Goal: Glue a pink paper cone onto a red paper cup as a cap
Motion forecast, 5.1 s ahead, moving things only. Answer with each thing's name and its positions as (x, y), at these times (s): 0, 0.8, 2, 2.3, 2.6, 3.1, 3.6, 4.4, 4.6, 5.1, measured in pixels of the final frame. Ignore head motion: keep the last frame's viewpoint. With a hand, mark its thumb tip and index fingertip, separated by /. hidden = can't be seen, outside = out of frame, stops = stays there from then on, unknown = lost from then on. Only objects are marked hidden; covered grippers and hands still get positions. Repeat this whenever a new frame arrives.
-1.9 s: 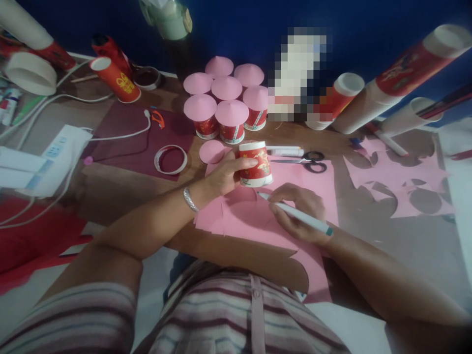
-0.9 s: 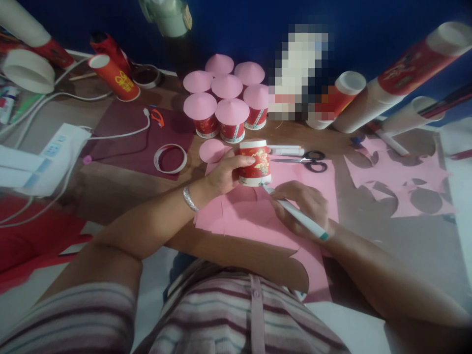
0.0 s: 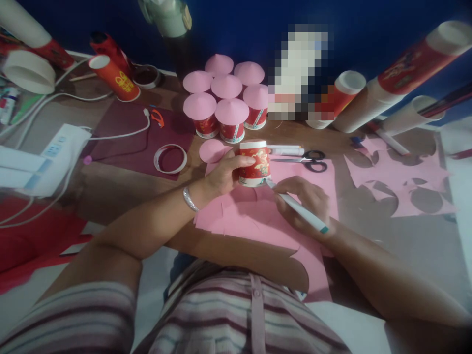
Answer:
white marker with teal end: (298, 207) (296, 210) (296, 211) (296, 211) (296, 211) (297, 211) (296, 211) (296, 217) (293, 222) (289, 221)
left hand: (256, 159)/(268, 150) (257, 159)/(265, 150) (261, 164)/(266, 154) (261, 164)/(266, 152) (260, 163)/(267, 148) (261, 163)/(267, 150) (263, 167)/(265, 147) (260, 160)/(266, 152) (256, 158)/(264, 149) (265, 158)/(266, 149)
right hand: (275, 195)/(274, 195) (272, 198)/(272, 197) (270, 198)/(271, 199) (272, 198)/(273, 200) (271, 197)/(272, 199) (272, 197)/(272, 198) (270, 199)/(271, 200) (270, 208)/(268, 210) (269, 210)/(267, 212) (266, 208)/(264, 212)

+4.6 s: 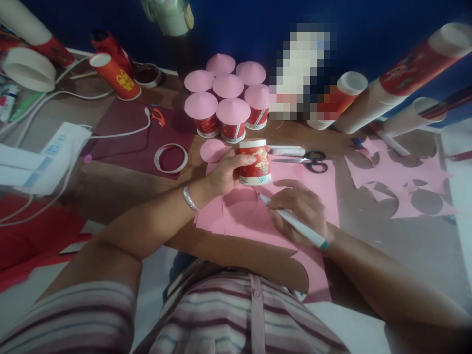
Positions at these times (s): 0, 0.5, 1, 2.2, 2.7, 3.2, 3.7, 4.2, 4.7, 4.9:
red paper cup: (255, 162) (257, 162) (257, 163) (252, 162) (255, 163) (256, 161) (264, 169) (266, 174) stops
white marker with teal end: (294, 222) (290, 221) (294, 214) (304, 211) (299, 209) (321, 168) (310, 162) (308, 161) (309, 158) (313, 155)
left hand: (257, 157)/(265, 149) (267, 158)/(268, 149) (269, 159)/(267, 156) (256, 152)/(262, 138) (258, 157)/(263, 129) (256, 159)/(259, 130) (271, 188)/(278, 146) (254, 165)/(261, 156) (255, 162)/(264, 154) (267, 150)/(267, 149)
right hand: (270, 210)/(268, 212) (267, 208)/(265, 212) (272, 203)/(269, 202) (278, 204)/(278, 202) (276, 205)/(274, 204) (300, 161)/(295, 160) (289, 161)/(292, 143) (292, 158)/(292, 157) (297, 153)/(297, 157) (302, 149)/(302, 155)

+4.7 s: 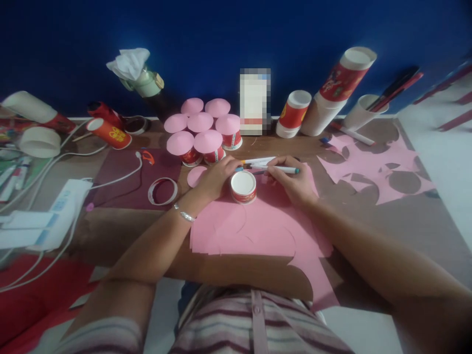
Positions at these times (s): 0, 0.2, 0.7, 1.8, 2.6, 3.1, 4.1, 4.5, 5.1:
white marker with teal end: (276, 169) (278, 166) (273, 168) (262, 166) stops
white marker with orange end: (259, 160) (259, 160) (259, 160) (259, 156) (272, 156) (332, 127) (263, 109) (269, 110) (282, 165)
left hand: (238, 179)/(245, 170) (245, 167)/(245, 166) (246, 170)/(247, 167) (236, 164)/(241, 162) (247, 164)/(249, 158) (244, 167)/(243, 168) (233, 168)/(237, 170) (234, 167)/(237, 167) (226, 185)/(240, 174)
right hand: (267, 166)/(270, 169) (269, 163)/(273, 166) (262, 165)/(265, 172) (277, 171)/(270, 169) (272, 157)/(266, 157) (326, 122)/(316, 126) (266, 126)/(258, 125) (263, 132)/(258, 127) (272, 180)/(265, 176)

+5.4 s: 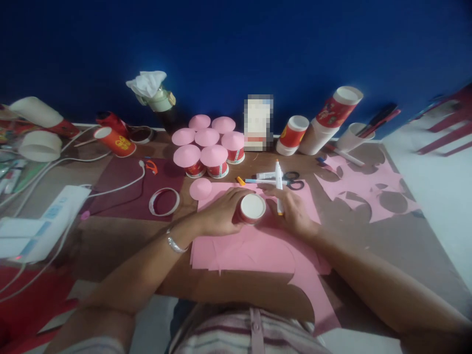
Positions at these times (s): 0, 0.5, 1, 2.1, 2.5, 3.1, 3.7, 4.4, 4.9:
red paper cup: (251, 209) (245, 196) (245, 196) (235, 195) (235, 196) stops
white marker with orange end: (279, 187) (288, 193) (280, 198) (290, 213) (280, 247) (287, 240) (286, 235) (279, 234) (280, 235)
left hand: (245, 220)/(259, 196) (250, 207)/(252, 192) (253, 213)/(254, 192) (241, 192)/(244, 187) (242, 190)/(247, 187) (243, 193)/(245, 193) (242, 192)/(247, 190) (244, 193)/(245, 196) (245, 193)/(246, 194)
right hand: (267, 204)/(264, 196) (262, 222)/(267, 203) (263, 217)/(261, 206) (273, 211)/(270, 210) (257, 239)/(255, 238) (255, 224)/(256, 228) (258, 223)/(259, 222) (253, 222)/(257, 224) (254, 222)/(257, 224)

